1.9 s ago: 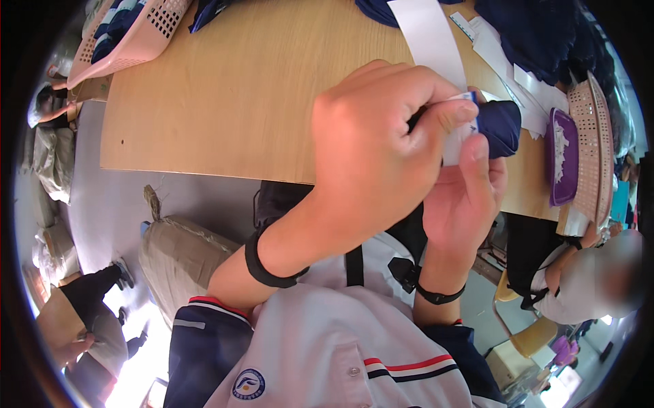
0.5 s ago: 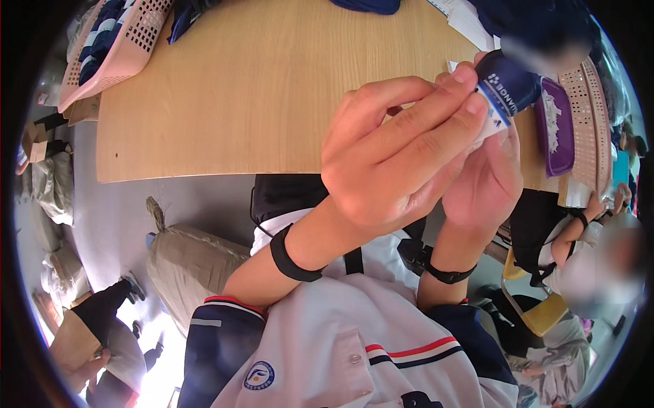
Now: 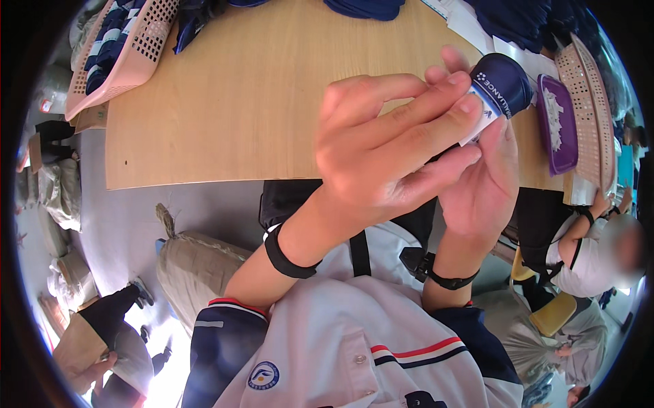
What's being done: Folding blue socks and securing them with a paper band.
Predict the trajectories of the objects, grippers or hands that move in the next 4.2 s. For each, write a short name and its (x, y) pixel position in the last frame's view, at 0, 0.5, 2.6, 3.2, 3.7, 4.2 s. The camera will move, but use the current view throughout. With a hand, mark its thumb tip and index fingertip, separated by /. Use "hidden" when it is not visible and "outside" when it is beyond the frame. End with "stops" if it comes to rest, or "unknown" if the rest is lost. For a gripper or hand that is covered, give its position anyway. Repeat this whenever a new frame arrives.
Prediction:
rolled navy sock and eye mask bundle: (486, 102) (488, 117) (538, 254) hidden hidden hidden
left hand: (452, 143)/(468, 108) (447, 105)/(457, 86) (547, 251)/(578, 234) unknown
right hand: (497, 108)/(465, 62) (515, 126)/(500, 81) (544, 215)/(546, 181) (547, 179)/(462, 141) outside unknown

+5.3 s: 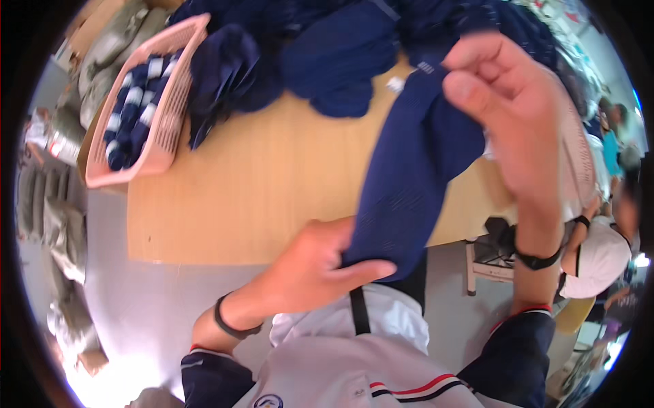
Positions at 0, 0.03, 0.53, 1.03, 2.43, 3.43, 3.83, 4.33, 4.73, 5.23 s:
navy blue sock: (411, 173) (404, 174) (379, 185) (382, 173) (382, 173) hidden hidden hidden hidden (371, 231)
navy blue sock: (337, 46) (337, 46) (337, 46) (338, 53) (437, 163) (381, 176) (386, 185) (384, 173) (387, 191) (372, 191)
left hand: (389, 274)/(383, 233) (392, 278)/(384, 237) (363, 264)/(377, 221) (367, 267)/(375, 222) (419, 277)/(420, 242) (360, 254)/(372, 243) (367, 275)/(380, 261) (366, 256)/(381, 216) (369, 227)/(383, 170) (355, 252)/(354, 216)
right hand: (437, 82)/(430, 58) (436, 73)/(430, 47) (374, 146)/(368, 120) (375, 7)/(387, 6) (446, 48)/(422, 22) (378, 106)/(371, 101) (375, 124)/(375, 118) (380, 122)/(379, 116) (384, 127)/(370, 123) (399, 213)/(388, 201)

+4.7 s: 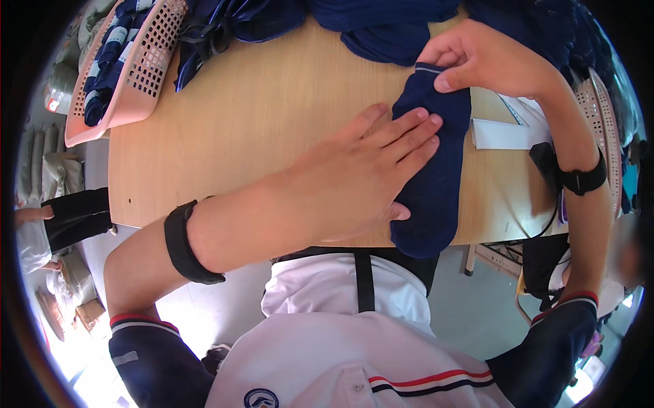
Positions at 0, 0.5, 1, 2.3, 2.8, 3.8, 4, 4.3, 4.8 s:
navy blue sock: hidden (408, 222) (417, 187) (448, 172) (478, 61) stops
navy blue sock: (431, 168) (419, 170) (417, 183) (448, 170) (478, 61) stops
navy satin eye mask: hidden hidden hidden hidden hidden (427, 137) (411, 174) (411, 169) (423, 169)
left hand: (400, 207)/(433, 142) (379, 238)/(385, 190) (366, 242)/(362, 189) (426, 257)/(460, 195) (436, 260)/(462, 195) (291, 126)/(314, 104) (375, 128)/(419, 116) (376, 146)/(428, 117) (376, 159)/(419, 126)
right hand: (444, 88)/(425, 78) (449, 208)/(443, 192) (414, 246)/(413, 238) (462, 144)/(452, 126) outside (456, 112)/(480, 125) (450, 139)/(465, 145) (442, 163)/(427, 171) (395, 324)/(368, 309)

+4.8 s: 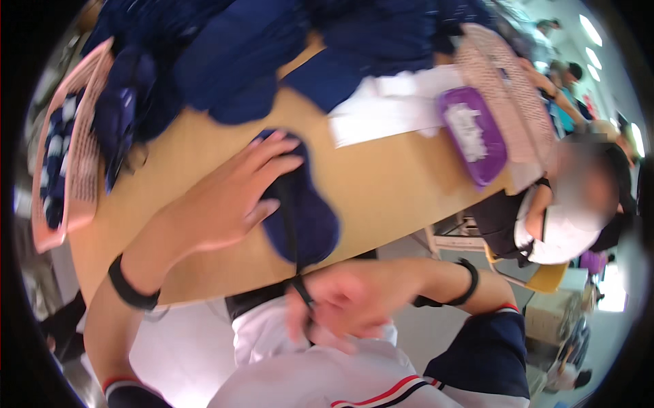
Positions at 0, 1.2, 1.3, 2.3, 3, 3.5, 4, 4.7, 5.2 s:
navy blue sock: (327, 80) (327, 80) (327, 80) (323, 89) (339, 86) (304, 184) (298, 176) (295, 196) (295, 178)
navy blue sock: (327, 80) (327, 80) (327, 80) (323, 89) (339, 86) (304, 184) (298, 176) (295, 196) (295, 178)
navy satin eye mask: (298, 202) (315, 202) (316, 199) (301, 187) stops
left hand: (271, 206)/(295, 165) (305, 225)/(304, 142) (303, 234)/(304, 154) (290, 255)/(317, 201) (300, 253)/(323, 196) (306, 250)/(323, 205) (305, 257)/(326, 211) (311, 321)/(351, 268) (308, 254)/(331, 186)
right hand: (322, 340)/(299, 333) (308, 181)/(331, 174) (308, 180)/(330, 174) (331, 76)/(347, 60) (344, 70)/(343, 57) (298, 143)/(281, 130) (297, 139)/(274, 118) (300, 206)/(256, 177) (270, 143)/(243, 114)

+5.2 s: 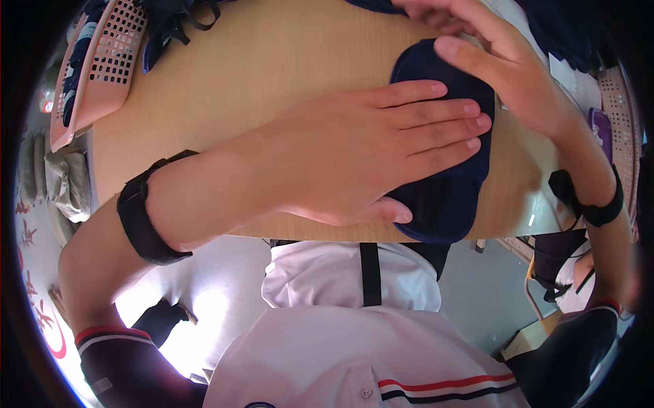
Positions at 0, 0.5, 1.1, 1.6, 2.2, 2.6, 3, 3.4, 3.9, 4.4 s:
navy blue sock: (441, 112) (434, 104) (438, 120) (450, 99) (428, 145) hidden hidden hidden hidden hidden
navy blue sock: (441, 112) (434, 104) (438, 120) (450, 99) (428, 145) hidden hidden hidden hidden hidden
navy satin eye mask: (441, 189) (441, 188) (441, 201) (449, 194) (435, 162) (434, 196) (458, 183) (447, 158) (479, 155) (470, 221)
left hand: (409, 213)/(474, 141) (413, 212)/(460, 153) (392, 205)/(460, 179) (410, 204)/(473, 171) (388, 238)/(457, 209) (417, 174)/(430, 167) (444, 183)/(458, 160) (414, 230)/(441, 212) (433, 215)/(470, 196) (408, 215)/(403, 143)
right hand: (454, 50)/outside (463, 106)/(436, 49) (493, 134)/(471, 102) (541, 109)/(536, 92) (465, 152)/(458, 136) (476, 178)/(468, 161) (526, 141)/(519, 117) (496, 158)/(487, 127) (562, 138)/(562, 122) unknown

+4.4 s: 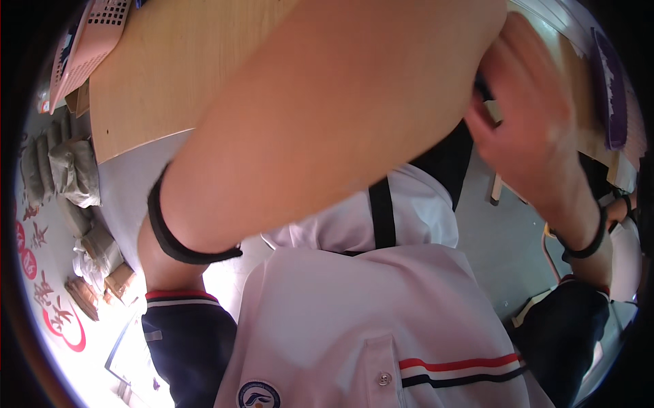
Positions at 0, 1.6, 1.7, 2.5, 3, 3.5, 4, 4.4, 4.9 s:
navy satin eye mask: (481, 88) outside outside (464, 15) (498, 3) outside (502, 24) (552, 40) (586, 87)
white paper band with blue print: hidden (493, 111) (491, 123) (472, 76) (463, 25) (465, 45) (465, 13) outside hidden
left hand: (405, 78)/(386, 3) outside outside (460, 13)/(465, 1) outside outside (474, 29)/(459, 11) outside (564, 65)/(554, 36)

